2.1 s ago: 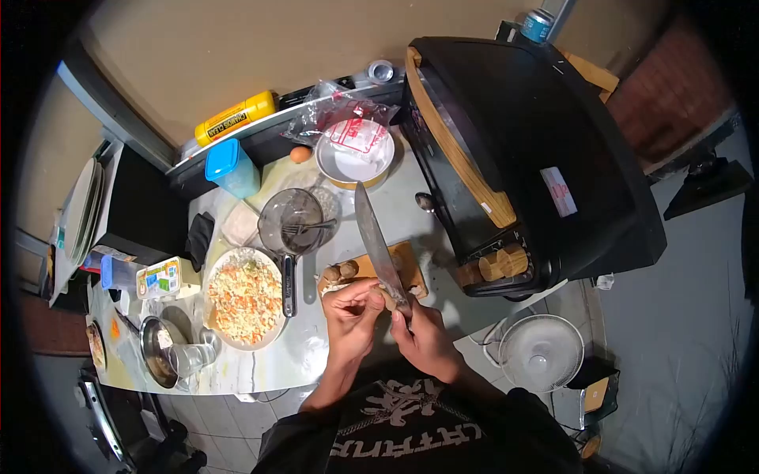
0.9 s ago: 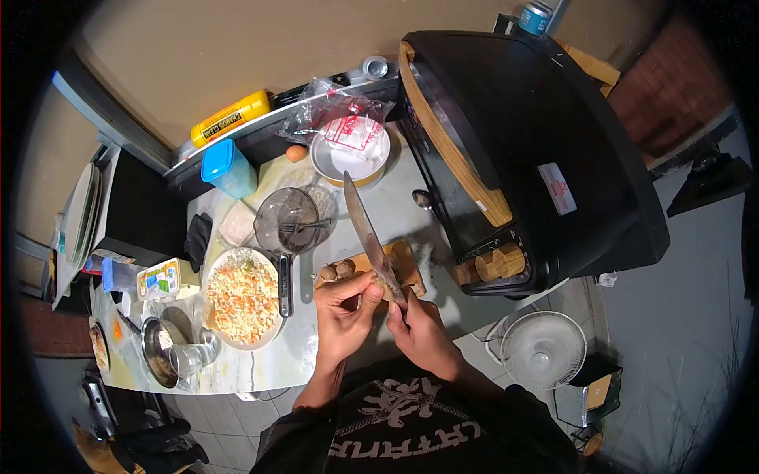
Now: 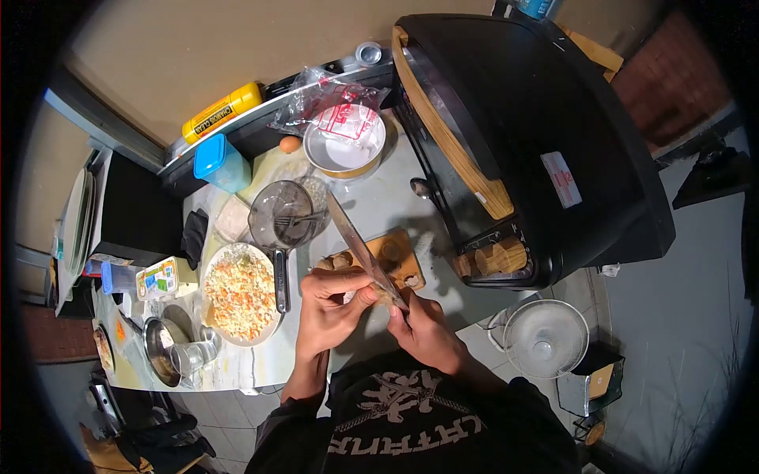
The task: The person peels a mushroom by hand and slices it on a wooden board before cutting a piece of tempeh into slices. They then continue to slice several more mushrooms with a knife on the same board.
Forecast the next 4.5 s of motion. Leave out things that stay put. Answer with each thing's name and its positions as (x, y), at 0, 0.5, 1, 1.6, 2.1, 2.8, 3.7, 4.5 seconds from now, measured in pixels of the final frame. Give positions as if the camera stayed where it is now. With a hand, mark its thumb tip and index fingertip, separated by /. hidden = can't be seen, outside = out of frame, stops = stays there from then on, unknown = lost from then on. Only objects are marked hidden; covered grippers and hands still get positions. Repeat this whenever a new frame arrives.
large kitchen knife: (364, 256) (395, 246) (376, 250) (376, 251) (395, 243) (370, 249) (376, 248) (365, 267)
brown mushroom piece: (382, 295) (397, 288) (388, 296) (390, 301) (395, 300) (388, 300) (381, 283) (361, 287)
left hand: (381, 290)/(381, 277) (389, 289)/(388, 268) (384, 293)/(383, 276) (378, 290)/(380, 277) (382, 296)/(378, 272) (374, 293)/(369, 281) (367, 280)/(378, 280) (348, 273)/(361, 272)

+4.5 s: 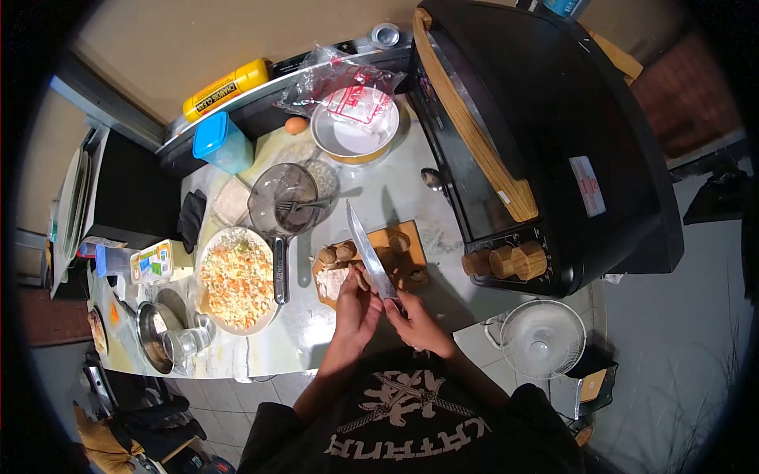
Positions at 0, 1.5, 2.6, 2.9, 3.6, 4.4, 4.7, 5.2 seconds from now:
large kitchen knife: (371, 261) (421, 252) (407, 258) (409, 256) (385, 259) (394, 256) (382, 250) (374, 254)
brown mushroom piece: (365, 281) (390, 274) (385, 283) (384, 282) (397, 296) (389, 288) (382, 279) (381, 277)
left hand: (352, 265)/(366, 265) (395, 278)/(385, 279) (378, 286)/(379, 288) (376, 285)/(376, 287) (393, 291)/(393, 289) (386, 291)/(385, 292) (382, 286)/(377, 289) (382, 285)/(377, 287)
right hand: (386, 301)/(384, 292) (433, 290)/(435, 294) (423, 285)/(425, 287) (424, 281)/(423, 281) (400, 291)/(402, 284) (398, 286)/(400, 283) (396, 282)/(398, 277) (392, 283)/(394, 273)

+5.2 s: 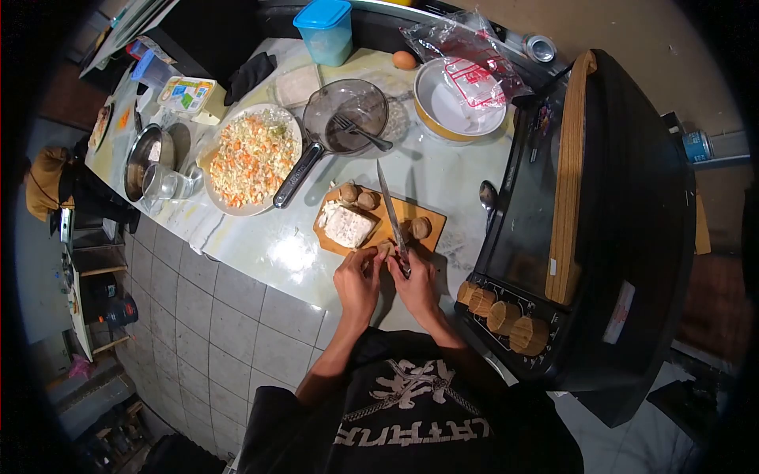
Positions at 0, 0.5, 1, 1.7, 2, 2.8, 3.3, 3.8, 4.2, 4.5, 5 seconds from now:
large kitchen knife: (394, 222) (387, 220) (407, 237) (417, 257) (418, 244) (441, 235) (413, 230) (434, 223) (422, 226) (428, 229) (429, 235)
brown mushroom piece: hidden hidden hidden (395, 299) (410, 292) (401, 274) (391, 279) (401, 268) (397, 271) (407, 276) (412, 285)
left hand: (380, 255)/(374, 253) (378, 255)/(372, 254) (369, 281)/(378, 255) (391, 296)/(388, 293) (410, 293)/(401, 287) (401, 290)/(390, 276) (398, 281)/(393, 264) (396, 274)/(397, 262) (401, 275)/(397, 250) (414, 285)/(409, 266) (412, 292)/(412, 270)
right hand: (391, 259)/(398, 252) (391, 255)/(398, 253) (408, 289)/(399, 289) (424, 320)/(414, 322) (430, 316)/(421, 316) (436, 301)/(421, 305) (423, 298)/(412, 301) (435, 293)/(421, 298) (430, 298)/(415, 302) (429, 298)/(420, 304) (433, 307)/(427, 308)

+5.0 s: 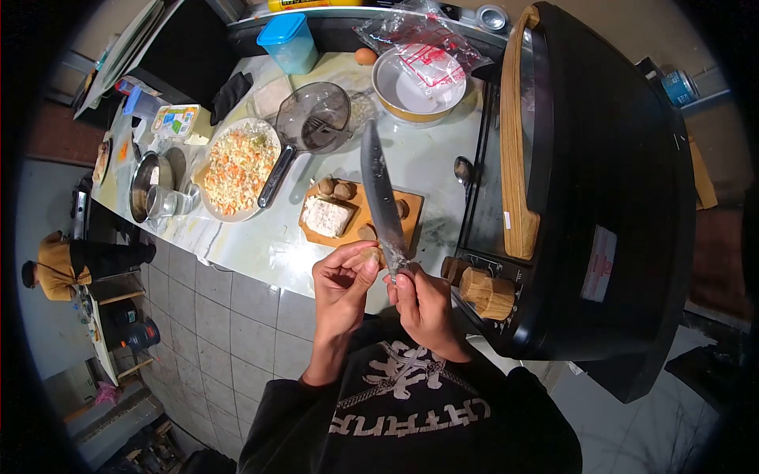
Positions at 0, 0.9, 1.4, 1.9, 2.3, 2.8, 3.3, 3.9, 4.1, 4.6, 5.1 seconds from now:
large kitchen knife: (383, 209) (369, 220) (352, 238) (367, 232) (364, 237) (376, 232) (397, 230) (371, 233) (379, 222) (392, 223) (369, 225)
brown mushroom piece: (372, 257) (375, 269) (380, 283) (382, 286) (384, 286) (390, 290) (394, 285) (390, 293) (390, 285) stops
left hand: (372, 264)/(372, 243) (369, 273)/(373, 253) (375, 286)/(370, 273) (368, 293)/(376, 263) (372, 286)/(377, 273) (383, 293)/(382, 276) (379, 290)/(383, 267) (381, 291)/(378, 274) (383, 290)/(380, 266) (377, 288)/(376, 270) (380, 284)/(378, 267)
right hand: (395, 277)/(392, 280) (395, 284)/(394, 288) (392, 297)/(397, 296) (398, 300)/(403, 302) (400, 300)/(402, 301) (399, 298)/(401, 301) (399, 299)/(403, 301) (400, 298)/(403, 299) (400, 295)/(401, 296) (393, 299)/(399, 302) (393, 298)/(406, 298)

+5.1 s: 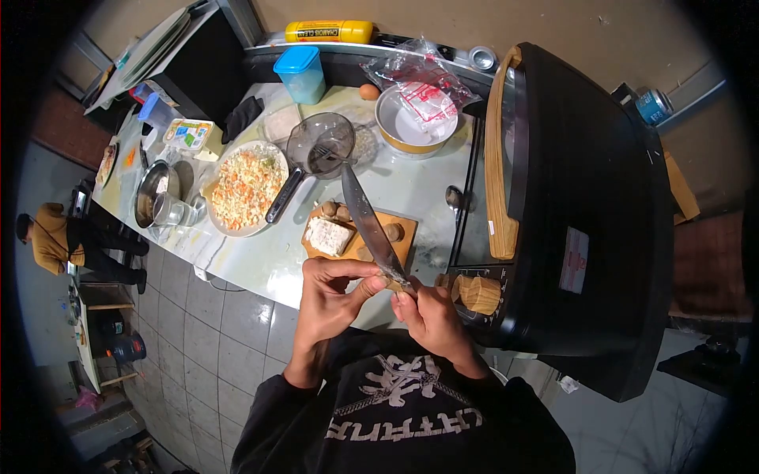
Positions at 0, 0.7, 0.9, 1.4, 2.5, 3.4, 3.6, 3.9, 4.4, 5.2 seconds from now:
large kitchen knife: (374, 235) (378, 233) (371, 233) (393, 222) (404, 217) (363, 230) (356, 234) (351, 246) (347, 243) (347, 237)
brown mushroom piece: (397, 284) (391, 284) (388, 285) (390, 277) (395, 270) (372, 261) (368, 263) (362, 264) (359, 261) (355, 259)
left hand: (385, 281)/(383, 266) (376, 278)/(378, 263) (372, 278)/(375, 265) (383, 278)/(388, 259) (383, 270)/(385, 254) (367, 266)/(374, 259) (362, 265)/(371, 260) (361, 266)/(366, 260) (354, 263)/(364, 257) (348, 258)/(355, 252)
right hand: (394, 299)/(405, 301) (393, 295)/(397, 296) (395, 294)/(396, 296) (392, 290)/(390, 290) (392, 287)/(392, 293) (376, 274)/(379, 279) (373, 273)/(378, 274) (368, 279)/(376, 278) stops

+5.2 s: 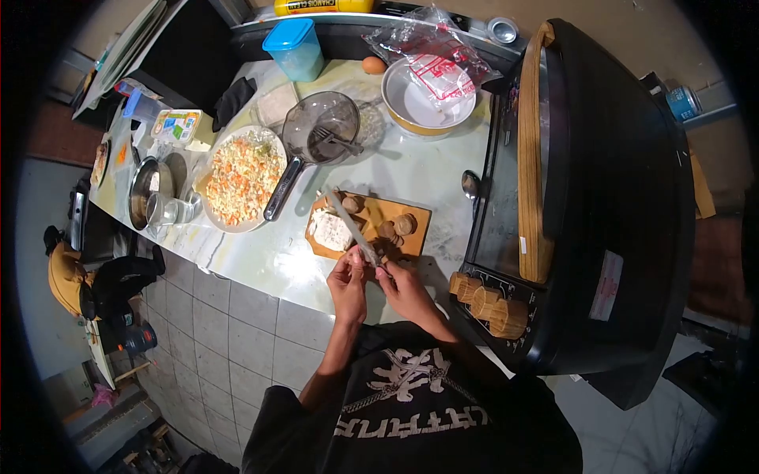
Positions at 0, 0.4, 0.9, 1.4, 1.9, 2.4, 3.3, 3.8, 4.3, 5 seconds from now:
large kitchen knife: (355, 232) (386, 220) (380, 220) (371, 219) (371, 219) (371, 219) (373, 217) stops
left hand: (356, 256)/(363, 248) (367, 257)/(364, 251) (371, 252)/(367, 252) (368, 258)/(363, 254) (355, 265)/(357, 256) (367, 261)/(364, 256) (371, 257)/(364, 254) (361, 258)/(354, 250) (359, 261)/(360, 256) (373, 262)/(370, 258)
right hand: (379, 271)/(383, 275) (395, 262)/(396, 267) (389, 261)/(395, 263) (380, 258)/(389, 256) (379, 258)/(390, 254) (381, 255)/(388, 251) (384, 257)/(390, 254) stops

